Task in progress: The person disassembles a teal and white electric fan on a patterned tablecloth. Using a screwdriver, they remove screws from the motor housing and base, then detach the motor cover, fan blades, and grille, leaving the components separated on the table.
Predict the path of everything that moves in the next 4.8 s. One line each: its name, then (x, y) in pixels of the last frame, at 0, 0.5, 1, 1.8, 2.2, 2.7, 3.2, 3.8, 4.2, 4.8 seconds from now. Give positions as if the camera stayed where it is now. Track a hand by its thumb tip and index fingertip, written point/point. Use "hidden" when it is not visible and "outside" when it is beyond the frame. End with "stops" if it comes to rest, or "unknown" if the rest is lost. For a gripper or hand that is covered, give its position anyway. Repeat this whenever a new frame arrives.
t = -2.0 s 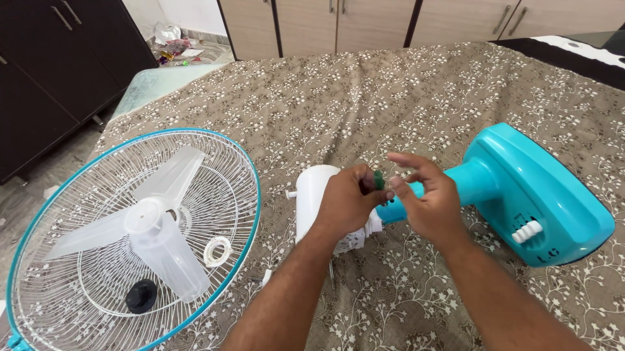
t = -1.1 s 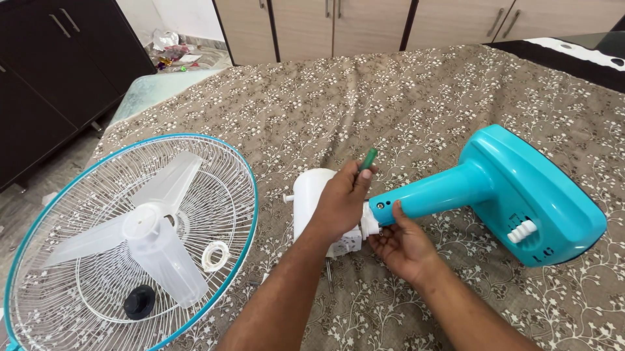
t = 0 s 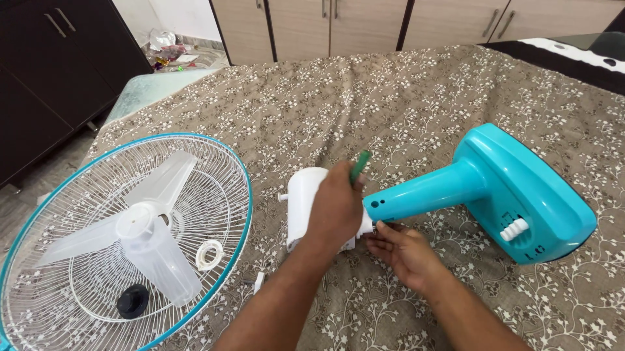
green-handled screwdriver: (357, 171) (284, 254) (244, 311) (246, 294) (253, 294) (300, 309) (252, 303) (235, 294) (230, 290) (252, 275)
left hand: (361, 176)/(354, 176) (293, 243)/(292, 245) (251, 312)/(247, 299) (247, 301)/(245, 294) (253, 293)/(248, 275) (311, 307)/(313, 301) (254, 308)/(258, 302) (241, 330)/(224, 290) (224, 336)/(224, 294) (249, 314)/(257, 279)
right hand: (381, 224)/(373, 226) (368, 248)/(367, 238) (374, 262)/(374, 250) (354, 277)/(356, 272) (344, 286)/(346, 278) (319, 308)/(324, 298) (325, 296)/(326, 292) (338, 287)/(341, 283) stops

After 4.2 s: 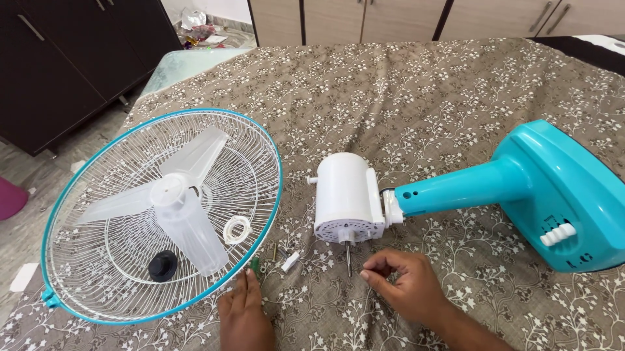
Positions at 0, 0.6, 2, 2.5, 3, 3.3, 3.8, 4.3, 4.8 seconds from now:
green-handled screwdriver: (255, 267) (278, 254) (277, 269) stops
teal fan stand with white motor: (441, 191) (441, 191) (441, 191) (441, 191) (441, 191) (441, 191) (449, 187) (448, 181) (450, 180)
round white vented motor cover: (348, 230) (348, 230) (354, 230) (356, 234) (354, 230) (352, 232) (356, 227) (360, 221) (361, 220)
left hand: (246, 309)/(249, 270) (272, 291)/(283, 259) (353, 248)/(338, 218) (348, 247)/(347, 232) (343, 241)/(321, 198) (332, 236)/(319, 223) (344, 252)/(319, 212) (356, 244)/(324, 196) (352, 233)/(333, 224)
right hand: (365, 275)/(368, 272) (366, 274)/(368, 271) (358, 248)/(359, 220) (355, 250)/(360, 232) (409, 218)/(415, 214) (401, 223)/(383, 231) (387, 229)/(376, 227) (379, 225)/(375, 225) (378, 224)/(371, 222)

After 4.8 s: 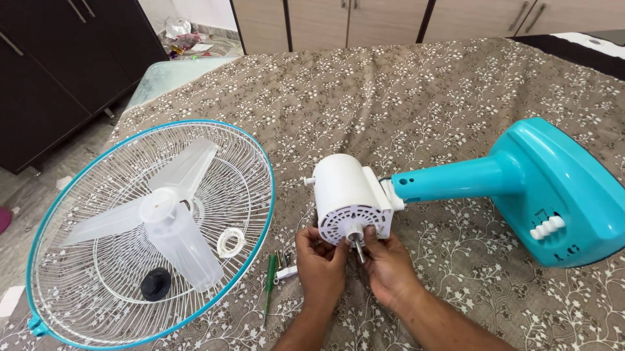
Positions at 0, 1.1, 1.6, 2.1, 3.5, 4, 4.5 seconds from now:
left hand: (345, 240)/(324, 232) (343, 242)/(326, 223) (346, 244)/(325, 224) (344, 241)/(327, 236) (343, 239)/(332, 244) (341, 249)/(319, 209) (342, 242)/(328, 221)
right hand: (370, 229)/(363, 227) (371, 232)/(359, 231) (367, 230)/(362, 229) (371, 226)/(362, 227) (366, 231)/(353, 249) (363, 230)/(357, 251) (356, 239)/(351, 260)

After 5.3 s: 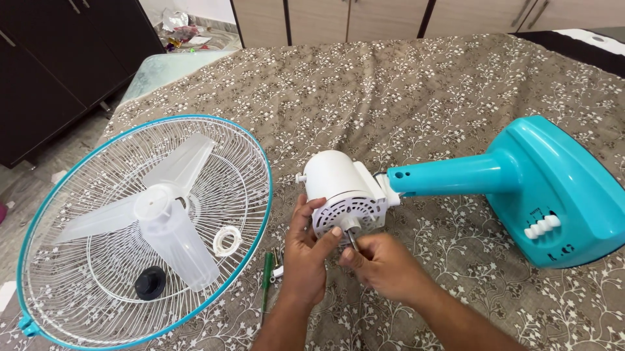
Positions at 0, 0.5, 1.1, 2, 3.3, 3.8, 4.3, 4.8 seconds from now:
round white vented motor cover: (348, 215) (353, 222) (356, 234) (361, 256) (364, 271) (403, 261) outside outside
left hand: (337, 231)/(324, 200) (341, 235)/(327, 206) (338, 242)/(328, 225) (336, 235)/(309, 210) (328, 232)/(305, 207) (331, 245)/(310, 230) (364, 268)/(350, 260) (365, 276)/(351, 263)
right hand: (342, 252)/(356, 269) (343, 258)/(391, 192) (377, 227)/(377, 214) (384, 240)/(396, 216) (386, 254)/(381, 261) (434, 243)/(423, 241) outside outside

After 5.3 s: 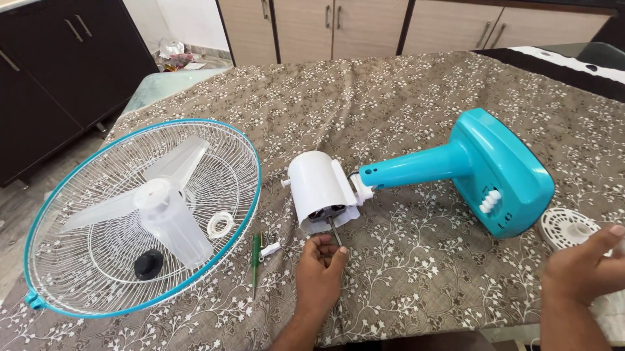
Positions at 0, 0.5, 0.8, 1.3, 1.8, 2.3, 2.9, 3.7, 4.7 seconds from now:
teal fan stand with white motor: (402, 169) (402, 169) (403, 169) (412, 174) (409, 170) (408, 167) (409, 162) (408, 161) (386, 144)
left hand: (344, 250)/(333, 242) (312, 230)/(304, 227) (315, 214)/(293, 205) (315, 219)/(297, 191) (318, 220)/(296, 200) (322, 224)/(303, 198) (316, 216)/(311, 218) (305, 197)/(303, 201) (332, 222)/(347, 229)
right hand: (606, 231)/(604, 235) (427, 209)/(424, 208) (420, 185)/(406, 190) (453, 159)/(451, 159) (416, 184)/(407, 196) (347, 229)/(346, 244) (361, 231)/(361, 245) (365, 224)/(363, 236) (397, 189)/(397, 172)

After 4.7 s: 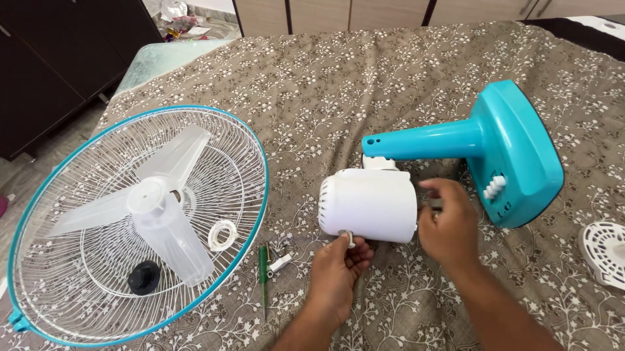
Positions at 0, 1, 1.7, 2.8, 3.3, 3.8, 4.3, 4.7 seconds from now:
left hand: (344, 236)/(360, 245) (354, 236)/(354, 248) (343, 240)/(325, 198) (340, 236)/(314, 196) (338, 239)/(315, 198) (336, 240)/(313, 202) (339, 209)/(321, 177) (338, 213)/(318, 186)
right hand: (423, 204)/(425, 183) (354, 232)/(336, 189) (364, 235)/(373, 232) (359, 231)/(340, 240) (357, 230)/(336, 240) (357, 229)/(334, 240) (359, 229)/(338, 239) (351, 227)/(336, 240)

